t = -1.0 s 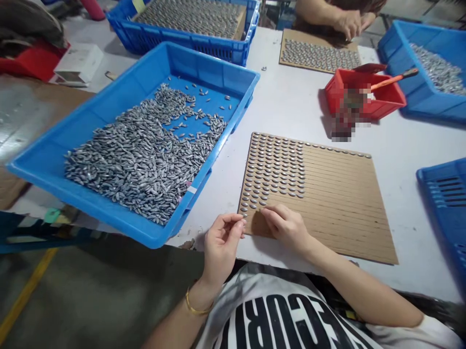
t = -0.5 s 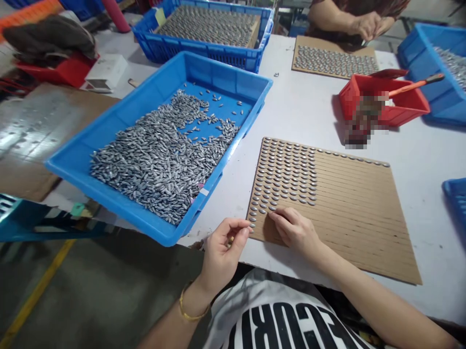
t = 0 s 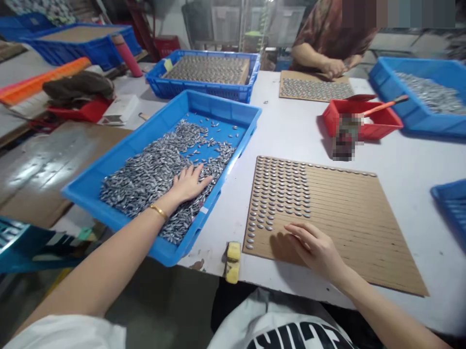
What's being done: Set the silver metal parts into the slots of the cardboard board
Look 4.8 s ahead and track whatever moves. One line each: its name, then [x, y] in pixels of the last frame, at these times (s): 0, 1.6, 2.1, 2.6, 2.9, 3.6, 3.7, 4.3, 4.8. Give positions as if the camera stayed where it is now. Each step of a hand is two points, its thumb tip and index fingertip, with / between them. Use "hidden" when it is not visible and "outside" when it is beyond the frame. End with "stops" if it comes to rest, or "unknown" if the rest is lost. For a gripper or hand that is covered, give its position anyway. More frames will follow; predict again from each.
handful of silver metal parts: hidden hidden [173, 165] [164, 168] [240, 220] [283, 262] [282, 263] [278, 271] [264, 287]
right hand: [293, 237]/[284, 230] [343, 149]/[338, 140] [360, 138]/[360, 129] [356, 174]/[347, 171] [312, 212]/[301, 204] [302, 248]/[297, 245] [303, 255]/[295, 248] [303, 265]/[290, 266] [268, 237]/[260, 236]

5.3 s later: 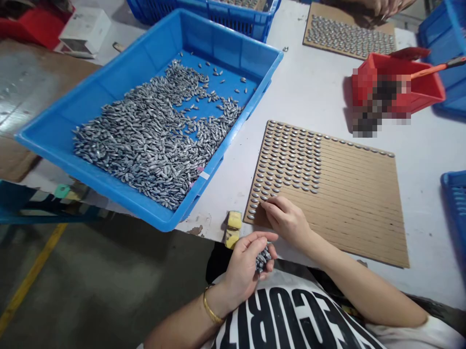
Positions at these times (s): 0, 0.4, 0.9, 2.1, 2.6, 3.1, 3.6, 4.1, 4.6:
handful of silver metal parts: [263, 259] [265, 255] [265, 244] [261, 242] [265, 254] [266, 258] [268, 248] stops
left hand: [268, 239]/[274, 239] [272, 236]/[266, 237] [266, 226]/[271, 223] [281, 241]/[274, 239] [264, 237]/[268, 232] [267, 234]/[268, 244] [267, 227]/[273, 224] [277, 230]/[275, 235] [266, 229]/[270, 226]
right hand: [270, 210]/[259, 206] [282, 227]/[273, 221] [289, 217]/[280, 217] [283, 241]/[282, 243] [274, 222]/[267, 218] [269, 217]/[262, 213] [278, 243]/[269, 234] [288, 236]/[279, 233] [283, 223]/[274, 217]

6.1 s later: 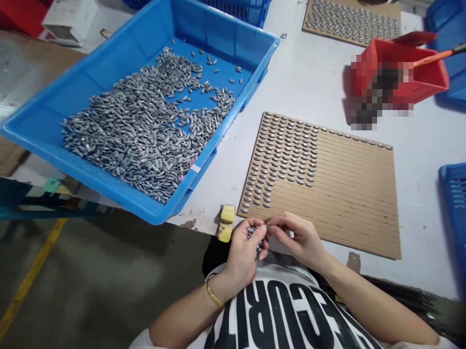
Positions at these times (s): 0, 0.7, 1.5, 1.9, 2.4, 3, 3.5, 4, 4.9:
handful of silver metal parts: [257, 241] [256, 250] [253, 251] [252, 250] [254, 250] [253, 247] [256, 244] [256, 241] [259, 244]
left hand: [266, 226]/[261, 227] [258, 231]/[259, 230] [262, 236]/[258, 234] [262, 237]/[260, 234] [263, 237]/[261, 233] [263, 235]/[259, 232] [267, 229]/[266, 228] stops
right hand: [274, 230]/[271, 232] [263, 220]/[255, 214] [261, 221]/[254, 213] [263, 223]/[254, 214] [263, 225]/[252, 210] [262, 224]/[252, 210] [278, 237]/[270, 235] [277, 228]/[268, 220] [281, 237]/[274, 235]

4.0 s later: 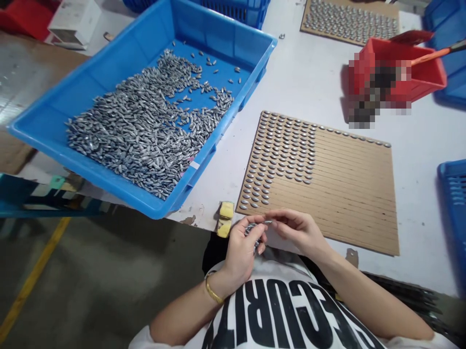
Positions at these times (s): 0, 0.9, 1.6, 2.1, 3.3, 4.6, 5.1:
handful of silver metal parts: [253, 237] [256, 239] [259, 247] [251, 240] [253, 257] [259, 247] [250, 249]
silver oval metal part: [268, 223] [269, 223] [262, 206] stops
left hand: [264, 225]/[263, 221] [267, 225]/[265, 228] [259, 227]/[260, 228] [263, 229]/[259, 228] [256, 236]/[261, 238] [262, 224]/[262, 235] [251, 230]/[259, 233]
right hand: [274, 224]/[266, 216] [278, 232]/[271, 229] [269, 217]/[260, 212] [274, 224]/[267, 219] [255, 225]/[248, 215] [276, 241]/[265, 238] [268, 219]/[260, 216]

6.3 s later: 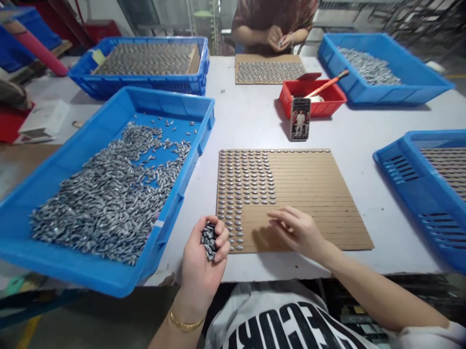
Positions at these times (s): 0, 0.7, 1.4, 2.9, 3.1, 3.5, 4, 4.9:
handful of silver metal parts: [210, 240] [226, 204] [242, 225] [245, 256] [242, 253] [245, 244] [250, 244] [254, 247]
silver oval metal part: hidden hidden hidden hidden hidden hidden [261, 232] [264, 220]
left hand: [208, 219]/[212, 222] [228, 187]/[232, 186] [250, 206]/[246, 209] [247, 238]/[249, 235] [249, 235]/[248, 236] [257, 235]/[254, 238] [258, 229]/[259, 235] [252, 227]/[259, 225]
right hand: [276, 224]/[267, 216] [307, 121]/[303, 111] [261, 212]/[253, 211] [256, 212]/[248, 211] [259, 224]/[252, 221] [264, 236]/[265, 241] [266, 232]/[262, 234] [275, 223]/[268, 223]

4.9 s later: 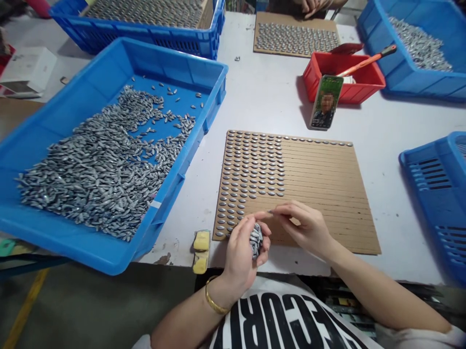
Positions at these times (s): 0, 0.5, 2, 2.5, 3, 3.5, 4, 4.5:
handful of silver metal parts: [256, 240] [264, 249] [271, 242] [270, 240] [275, 249] [263, 239] [269, 242] [268, 237]
silver oval metal part: [270, 213] [259, 196] stops
silver oval metal part: hidden hidden hidden [279, 223] [270, 197] stops
left hand: [256, 220]/[263, 218] [268, 232]/[268, 235] [281, 232]/[276, 222] [274, 220]/[274, 227] [279, 226]/[276, 232] [275, 225]/[272, 226] [280, 224]/[282, 227] [280, 223]/[273, 229]
right hand: [281, 218]/[273, 217] [268, 201]/[260, 201] [282, 235]/[272, 235] [290, 228]/[281, 228] [277, 205]/[268, 202] [286, 217]/[280, 215] [290, 232]/[281, 229] [289, 234]/[282, 231]

